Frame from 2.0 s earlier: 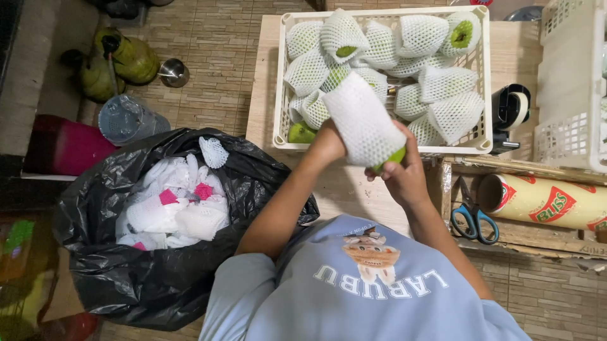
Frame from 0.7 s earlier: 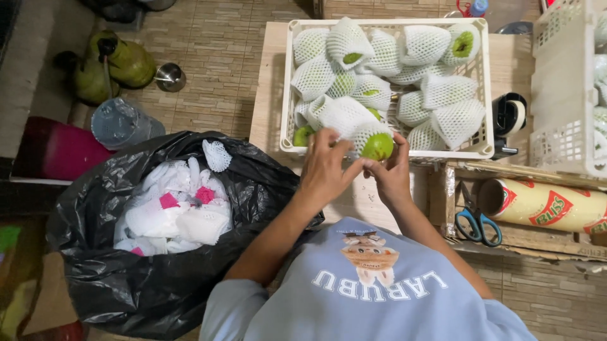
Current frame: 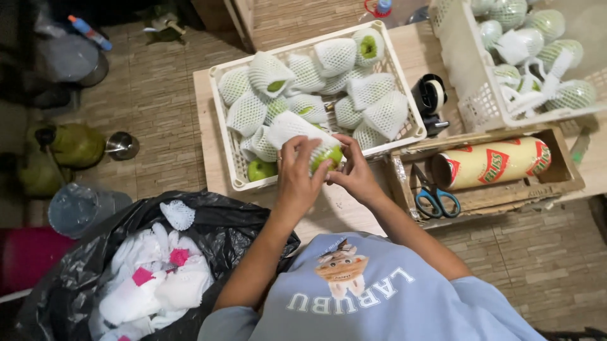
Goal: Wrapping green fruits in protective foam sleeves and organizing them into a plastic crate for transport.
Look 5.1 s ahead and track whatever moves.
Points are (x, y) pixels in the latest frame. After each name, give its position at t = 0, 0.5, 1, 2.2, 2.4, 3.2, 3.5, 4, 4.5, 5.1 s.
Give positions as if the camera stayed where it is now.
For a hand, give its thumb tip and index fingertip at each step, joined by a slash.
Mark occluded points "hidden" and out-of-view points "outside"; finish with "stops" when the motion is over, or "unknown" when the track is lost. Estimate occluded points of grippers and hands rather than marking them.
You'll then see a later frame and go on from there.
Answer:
green fruit in long white foam sleeve: (305, 140) (331, 143) (326, 158) (325, 143) (331, 146) (304, 146) (313, 147) (331, 148) (321, 150) (329, 171)
left hand: (329, 161)/(320, 141) (340, 173)/(318, 131) (340, 188)/(308, 136) (321, 168)/(323, 160) (341, 185)/(343, 179) (289, 141)/(304, 139) (322, 155)/(302, 131) (366, 177)/(334, 143) (306, 151)/(307, 137) (332, 177)/(316, 147)
right hand: (325, 174)/(337, 134) (343, 175)/(355, 123) (334, 190)/(345, 132) (337, 172)/(348, 137) (339, 163)/(357, 130) (333, 173)/(334, 170) (330, 167)/(335, 146) (340, 170)/(356, 144) (340, 167)/(351, 156) (342, 183)/(331, 139)

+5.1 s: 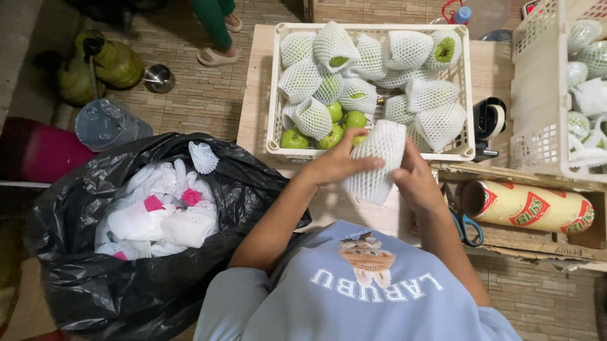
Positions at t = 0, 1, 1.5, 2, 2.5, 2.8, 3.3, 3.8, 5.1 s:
green fruit in long white foam sleeve: (377, 161) (374, 143) (365, 137) (364, 127) (367, 127) (369, 129) (368, 128) (364, 127) (351, 119)
blue-handled scissors: (462, 220) (451, 217) (475, 212) (451, 224) (392, 197) (397, 194) (396, 185) (396, 194) (395, 195)
left hand: (384, 167)/(369, 134) (351, 138)/(352, 129) (343, 128)/(342, 114) (359, 127)/(350, 106) (372, 138)/(351, 105) (377, 147)/(356, 108) (375, 150)/(358, 107) (372, 142)/(354, 103) (358, 131)/(341, 96)
right hand: (391, 177)/(387, 131) (456, 219)/(468, 230) (472, 228)/(488, 223) (456, 215)/(431, 202) (395, 234)/(380, 181) (402, 229)/(382, 179) (396, 201)/(381, 179) (396, 203)/(377, 186) (399, 219)/(376, 192)

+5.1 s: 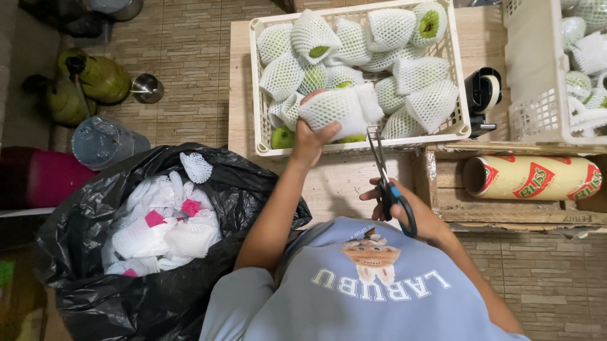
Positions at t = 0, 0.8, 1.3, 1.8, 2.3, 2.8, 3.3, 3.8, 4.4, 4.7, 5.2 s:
green fruit in long white foam sleeve: (336, 112) (341, 123) (345, 127) (348, 136) (349, 138) (352, 142) (346, 143) (320, 130) stops
blue-handled scissors: (388, 188) (380, 182) (379, 185) (382, 175) (381, 175) (385, 173) (405, 176) (467, 202) (461, 196) stops
small white foam offcut: hidden hidden hidden (384, 133) (385, 136) (389, 139) (368, 166) (368, 166) (375, 161) (377, 157) (530, 112)
left hand: (345, 124)/(323, 89) (350, 139)/(330, 100) (347, 124)/(337, 117) (351, 134)/(343, 127) (349, 132)/(346, 128) (355, 138)/(352, 135) (346, 136)/(345, 134) (314, 125)/(316, 119) (309, 122)/(318, 127) stops
right hand: (395, 210)/(371, 183) (372, 186)/(367, 182) (375, 195)/(366, 177) (374, 178)/(367, 168) (378, 177)/(366, 178) (382, 177)/(369, 168) (394, 182)/(392, 176) (468, 209)/(472, 199) (370, 183)/(370, 167) (366, 179)/(373, 169) (526, 121)/(535, 113)

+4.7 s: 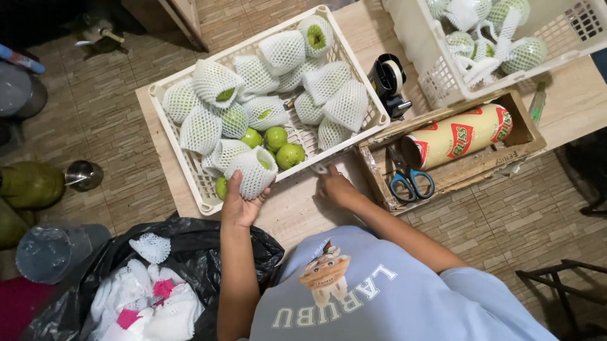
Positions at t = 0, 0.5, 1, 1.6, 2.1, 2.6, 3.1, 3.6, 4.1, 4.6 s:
small white foam offcut: (321, 170) (427, 89) hidden hidden hidden hidden hidden hidden hidden hidden
right hand: (318, 196)/(322, 183) (426, 99)/(431, 89) (445, 61)/(453, 66) (447, 62)/(454, 76) (447, 63)/(453, 76) (446, 64)/(454, 76) (448, 60)/(454, 79) (448, 60)/(454, 81) stops

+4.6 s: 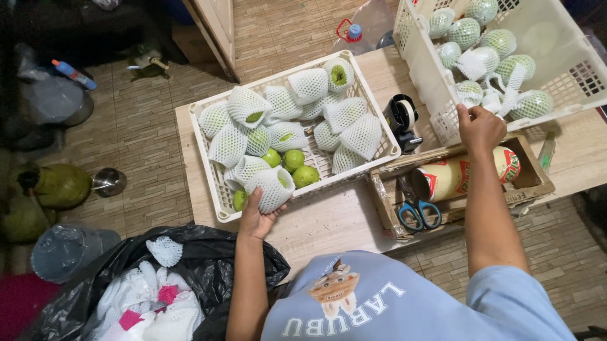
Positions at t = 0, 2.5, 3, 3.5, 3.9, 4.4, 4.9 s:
green fruit in long white foam sleeve: (270, 189) (244, 178) (243, 177) (257, 176) (303, 177) (349, 177) (428, 147)
left hand: (261, 190)/(266, 178) (229, 178)/(243, 173) (230, 178)/(243, 173) (250, 178)/(251, 165) (315, 184)/(288, 162) (303, 181)/(294, 162) (307, 140)/(311, 139)
right hand: (460, 102)/(468, 124) (558, 186)/(545, 188) unknown

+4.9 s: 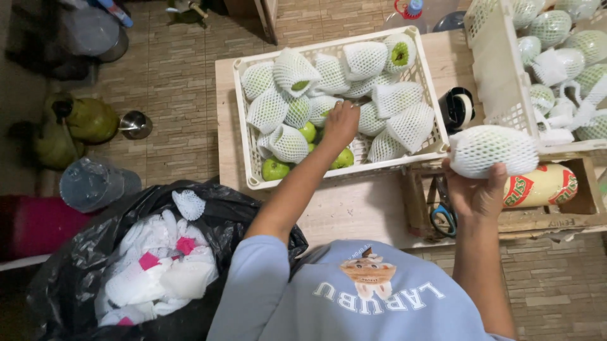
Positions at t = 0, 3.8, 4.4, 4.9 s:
green fruit in long white foam sleeve: (491, 152) (380, 86) stops
bare green fruit: (306, 132) (303, 125) (300, 128) (293, 123)
left hand: (347, 119)/(351, 119) (308, 130)/(303, 134) (314, 131)/(288, 129) (306, 122)/(297, 135)
right hand: (494, 168)/(489, 134) (548, 181)/(532, 155) (523, 180)/(511, 166) (447, 151)/(445, 137)

